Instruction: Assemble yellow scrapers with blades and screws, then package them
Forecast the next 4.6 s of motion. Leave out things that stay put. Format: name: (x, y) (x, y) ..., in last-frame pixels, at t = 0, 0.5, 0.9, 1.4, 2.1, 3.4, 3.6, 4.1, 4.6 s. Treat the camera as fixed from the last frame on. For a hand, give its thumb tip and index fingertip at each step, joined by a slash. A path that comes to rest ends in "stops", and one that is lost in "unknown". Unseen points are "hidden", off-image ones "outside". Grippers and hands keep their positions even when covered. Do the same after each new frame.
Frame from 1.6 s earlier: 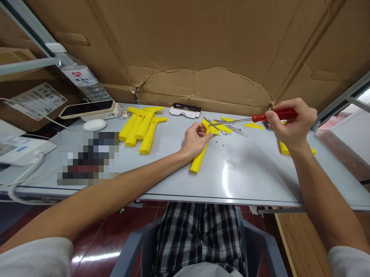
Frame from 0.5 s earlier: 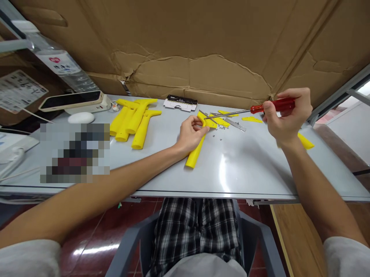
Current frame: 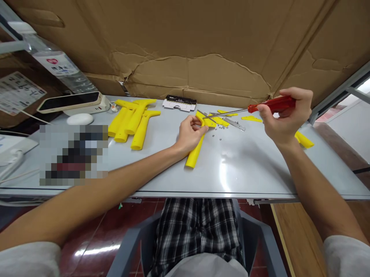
red-handled screwdriver: (251, 109) (251, 105) (258, 100) (255, 103) (254, 103) (253, 103) (252, 108) stops
right hand: (257, 106)/(275, 92) (259, 105)/(272, 91) (271, 98)/(286, 88) (265, 99)/(279, 89) (266, 100)/(278, 89) (262, 104)/(276, 88) (262, 102)/(274, 99) (269, 100)/(273, 98) (258, 109)/(271, 88)

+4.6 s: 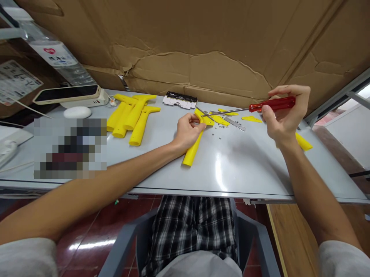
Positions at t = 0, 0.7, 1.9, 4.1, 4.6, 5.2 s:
right hand: (260, 110)/(274, 89) (258, 107)/(273, 98) (257, 114)/(267, 108) (265, 110)/(272, 92) (262, 110)/(270, 102) (260, 115)/(273, 89)

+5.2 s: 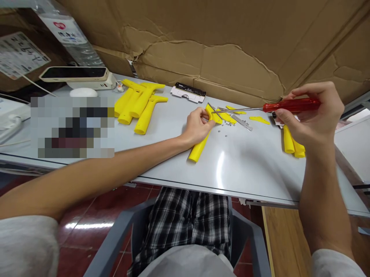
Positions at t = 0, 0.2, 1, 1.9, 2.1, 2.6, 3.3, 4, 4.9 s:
red-handled screwdriver: (267, 108) (266, 107) (264, 108) (267, 110) (262, 110) (278, 95) (244, 118) stops
yellow scraper with blade: (203, 136) (202, 136) (202, 137) (202, 138) (202, 136) (205, 129) (209, 128) (220, 128) (221, 131)
left hand: (212, 123)/(210, 117) (212, 123)/(209, 117) (212, 122)/(208, 117) (213, 123)/(210, 118) (211, 123)/(208, 117) (216, 120)/(212, 113) (221, 112)/(211, 109) (221, 110)/(213, 101) (224, 119)/(215, 112)
right hand: (273, 116)/(292, 90) (271, 113)/(288, 94) (269, 111)/(285, 101) (277, 115)/(292, 104) (270, 119)/(286, 107) (291, 95)/(298, 97) (244, 120)/(248, 122) (213, 134)/(213, 125) (221, 134)/(215, 132)

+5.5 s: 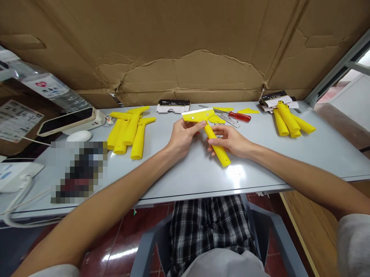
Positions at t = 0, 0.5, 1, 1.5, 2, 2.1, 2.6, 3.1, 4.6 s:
yellow scraper with blade: (210, 134) (212, 128) (213, 132) (213, 132) (212, 133) (213, 132) (213, 132) (218, 124) (225, 115)
black and white packaging card: (173, 105) (173, 105) (173, 105) (176, 105) (175, 105) (175, 104) (174, 89) (206, 127) (205, 124)
left hand: (209, 124)/(202, 120) (203, 118)/(192, 110) (202, 116)/(195, 110) (164, 116)/(167, 103) (162, 109)/(167, 105) (161, 105)/(165, 101) (162, 94)/(153, 83) (203, 126)/(197, 106) (202, 121)/(199, 113)
right hand: (206, 141)/(205, 134) (209, 133)/(209, 128) (209, 135)/(207, 129) (208, 134)/(209, 131) (209, 135)/(208, 131) (208, 136)/(208, 131) (209, 134)/(209, 130) (213, 129)/(210, 124) (221, 115)/(219, 114)

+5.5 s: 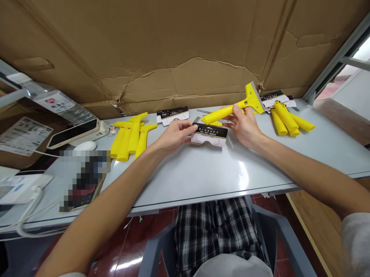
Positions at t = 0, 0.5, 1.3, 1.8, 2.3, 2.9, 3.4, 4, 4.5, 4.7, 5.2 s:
yellow scraper with blade: (237, 108) (230, 111) (222, 116) (218, 125) (207, 147) (193, 146) (202, 140) (211, 126) (221, 140) (221, 142) (220, 145)
black and white packaging card: (209, 135) (204, 130) (211, 139) (211, 138) (211, 136) (201, 127) (197, 116) (193, 111) (204, 124) (202, 129) (200, 133)
left hand: (203, 126)/(199, 132) (198, 119)/(196, 125) (207, 128)/(205, 127) (209, 127)/(201, 118) (205, 126)/(197, 115) (195, 117)/(187, 111) (185, 114)/(180, 112) (184, 115)/(176, 106) (196, 128)/(195, 122) (198, 131)/(199, 121) (204, 129)/(199, 132)
right hand: (233, 98)/(235, 108) (222, 109)/(227, 113) (215, 121)/(215, 118) (216, 118)/(212, 121) (218, 115)/(225, 113) (215, 125)/(212, 117) (199, 159)/(198, 141) (217, 135)/(213, 133) (212, 124)/(214, 125) (210, 132)/(211, 128) (206, 137)/(207, 126)

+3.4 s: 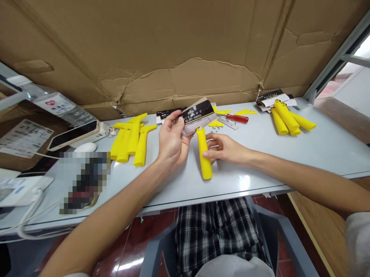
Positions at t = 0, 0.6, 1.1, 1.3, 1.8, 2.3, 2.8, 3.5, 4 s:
yellow scraper with blade: (202, 140) (211, 126) (222, 140) (221, 142) (221, 145) (207, 180) (211, 170) (212, 177) (216, 168)
black and white packaging card: (197, 116) (192, 111) (204, 124) (203, 130) (200, 133) (202, 154) (210, 145) (212, 150) (213, 147)
left hand: (185, 115)/(180, 113) (184, 115)/(176, 106) (196, 129)/(195, 123) (198, 131)/(199, 121) (204, 129)/(200, 133) (204, 148)/(205, 148) (209, 143)/(212, 140) (213, 156)/(217, 144) (209, 153)/(212, 145)
right hand: (200, 159)/(198, 142) (217, 136)/(213, 133) (212, 124)/(214, 125) (210, 132)/(211, 129) (207, 138)/(207, 127) (212, 151)/(208, 149) (217, 152)/(215, 146) (219, 161)/(212, 148) (220, 156)/(215, 146)

